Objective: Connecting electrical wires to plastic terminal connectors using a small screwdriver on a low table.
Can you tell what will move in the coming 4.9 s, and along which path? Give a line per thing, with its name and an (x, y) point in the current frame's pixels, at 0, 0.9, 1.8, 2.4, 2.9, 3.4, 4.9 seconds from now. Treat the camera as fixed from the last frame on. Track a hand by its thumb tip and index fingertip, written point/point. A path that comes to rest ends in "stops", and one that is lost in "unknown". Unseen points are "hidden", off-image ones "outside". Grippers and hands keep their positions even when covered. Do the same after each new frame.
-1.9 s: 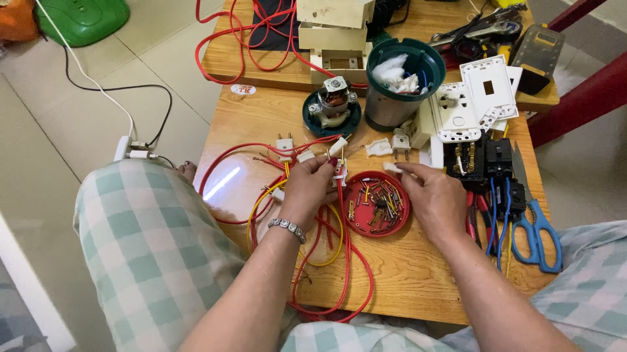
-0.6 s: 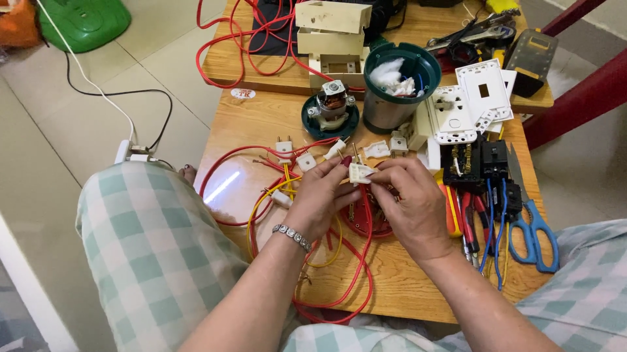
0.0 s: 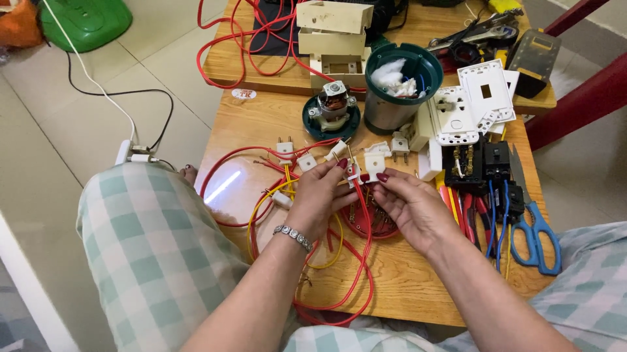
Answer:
white plug body with red cord: (354, 172) (355, 175) (358, 179) (362, 178) (371, 177) (367, 173) (379, 173)
white plug cover: (374, 164) (373, 167) (355, 180) (364, 167) (372, 167) (366, 167) (379, 172)
left hand: (342, 165)/(339, 163) (344, 165)/(342, 165) (343, 167)/(341, 165) (349, 168)/(348, 164) (357, 164)/(360, 165) (366, 173)/(352, 159) (378, 188)/(371, 150)
right hand: (387, 180)/(389, 171) (378, 183)/(383, 171) (375, 189)/(379, 163) (375, 182)/(377, 170) (377, 180)/(383, 169) (375, 182)/(382, 173) (385, 172)/(385, 163)

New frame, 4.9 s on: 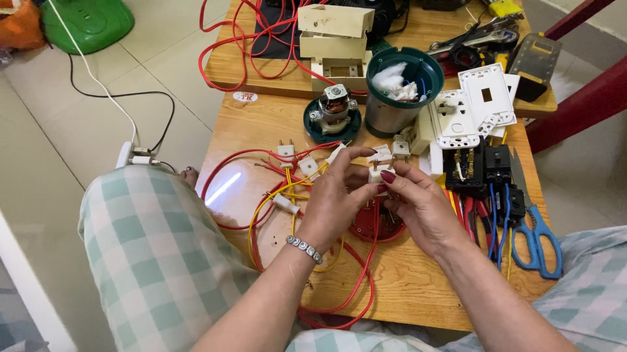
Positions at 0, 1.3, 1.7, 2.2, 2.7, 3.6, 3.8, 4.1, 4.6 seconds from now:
white plug body with red cord: (379, 175) (388, 183) (389, 175) (387, 175) (372, 167) (377, 176) (344, 163) (344, 162) (351, 177)
white plug cover: (379, 173) (387, 180) (389, 172) (387, 172) (372, 165) (376, 174) (346, 161) (345, 160) (351, 175)
left hand: (378, 190)/(371, 152) (386, 194)/(375, 174) (387, 187)/(371, 171) (384, 188)/(374, 181) (363, 182)/(363, 167) (367, 191)/(366, 177) (342, 178)/(343, 172) (339, 178)/(337, 168) (345, 193)/(342, 178)
right hand: (385, 173)/(385, 164) (388, 164)/(387, 168) (401, 154)/(388, 165) (403, 154)/(389, 161) (405, 151)/(389, 159) (389, 169)/(390, 157) (415, 175)/(414, 167) (389, 216)/(380, 209) (369, 230)/(362, 228)

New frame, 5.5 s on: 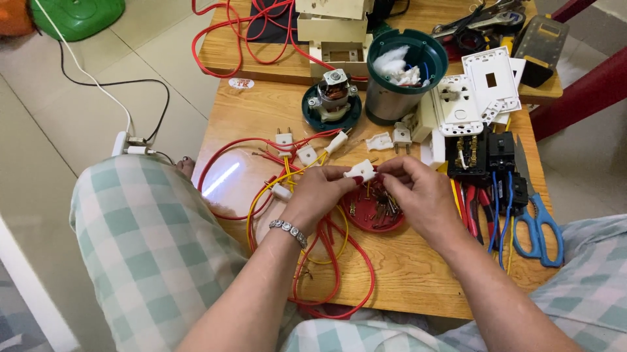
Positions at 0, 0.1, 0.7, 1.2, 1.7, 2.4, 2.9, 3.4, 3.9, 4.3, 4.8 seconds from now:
white plug body with red cord: (362, 172) (366, 176) (354, 167) (358, 171) (365, 176) (370, 180) (371, 180) (375, 176) (390, 176) (389, 179) (339, 147)
white plug cover: (362, 170) (366, 174) (355, 165) (359, 169) (366, 175) (370, 178) (372, 179) (375, 175) (391, 175) (389, 177) (339, 145)
left hand: (357, 188)/(354, 176) (363, 191)/(359, 178) (347, 183)/(345, 170) (350, 187)/(348, 175) (360, 192)/(359, 180) (365, 196)/(365, 184) (366, 196)/(366, 183) (369, 190)/(368, 174) (378, 186)/(391, 165) (378, 188)/(389, 170) (339, 158)/(336, 153)
right hand: (384, 181)/(378, 172) (387, 178)/(379, 168) (392, 194)/(384, 190) (378, 213)/(374, 210) (386, 177)/(384, 170) (379, 183)/(385, 174) (388, 175)/(394, 165) (383, 171)/(383, 164) (400, 168)/(398, 171) (400, 164)/(398, 174) (404, 169)/(400, 174)

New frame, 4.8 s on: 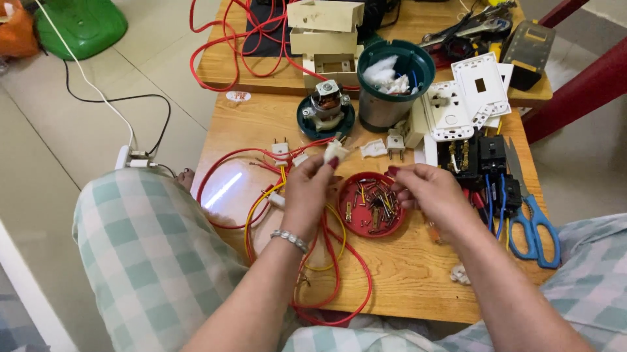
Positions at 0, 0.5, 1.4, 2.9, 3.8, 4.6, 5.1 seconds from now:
white plug body with red cord: (335, 154) (333, 153) (338, 156) (371, 178) (374, 185) (373, 184) (368, 176)
white plug cover: (335, 152) (333, 152) (339, 155) (371, 176) (374, 184) (373, 183) (368, 174)
left hand: (335, 164)/(333, 159) (334, 162)/(326, 161) (342, 166)/(333, 166) (364, 195)/(366, 182) (366, 199)/(366, 191) (367, 198)/(368, 192) (367, 189)/(365, 187)
right hand: (400, 174)/(396, 179) (400, 208)/(393, 202) (379, 222)/(376, 217) (385, 188)/(385, 182) (387, 186)/(388, 182) (387, 181)/(388, 176) (376, 185)/(369, 182)

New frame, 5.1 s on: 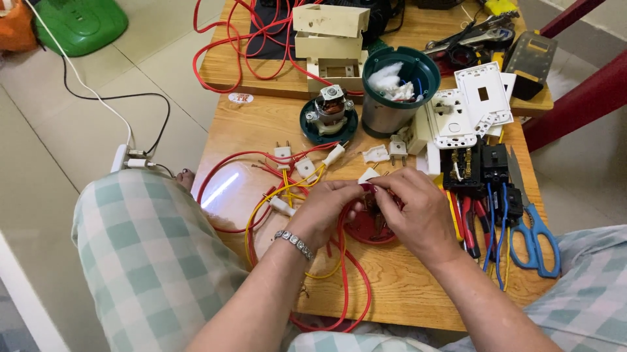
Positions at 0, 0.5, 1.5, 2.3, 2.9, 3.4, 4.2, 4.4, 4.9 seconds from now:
white plug body with red cord: (368, 177) (364, 175) (346, 164) (343, 165) stops
white plug cover: (368, 175) (364, 173) (347, 162) (344, 163) stops
small orange screwdriver: hidden hidden hidden (400, 179) (377, 183) (376, 184) (379, 187) (378, 188) (369, 185)
left hand: (367, 190)/(365, 189) (359, 187)/(359, 184) (342, 181)/(341, 166) (340, 181)/(338, 167) (338, 178)/(334, 167) (339, 179)/(336, 166) (341, 180)/(337, 166) (337, 179)/(334, 164) (334, 178)/(333, 162)
right hand: (377, 186)/(370, 183) (392, 182)/(382, 167) (427, 227)/(432, 216) (400, 189)/(399, 177) (384, 193)/(384, 188) (385, 193)/(382, 187) (379, 195)/(382, 185) (379, 197)/(381, 186) (382, 193)/(371, 185)

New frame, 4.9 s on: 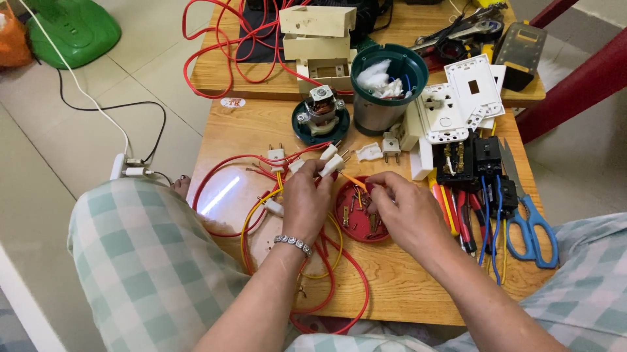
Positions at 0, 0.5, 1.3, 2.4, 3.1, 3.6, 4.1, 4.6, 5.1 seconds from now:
right hand: (375, 193)/(365, 185) (371, 197)/(371, 195) (370, 202)/(367, 206) (371, 200)/(367, 206) (367, 207)/(371, 195) (375, 201)/(369, 207) (375, 203)/(371, 210) (376, 204)/(370, 208) (377, 200)/(371, 204)

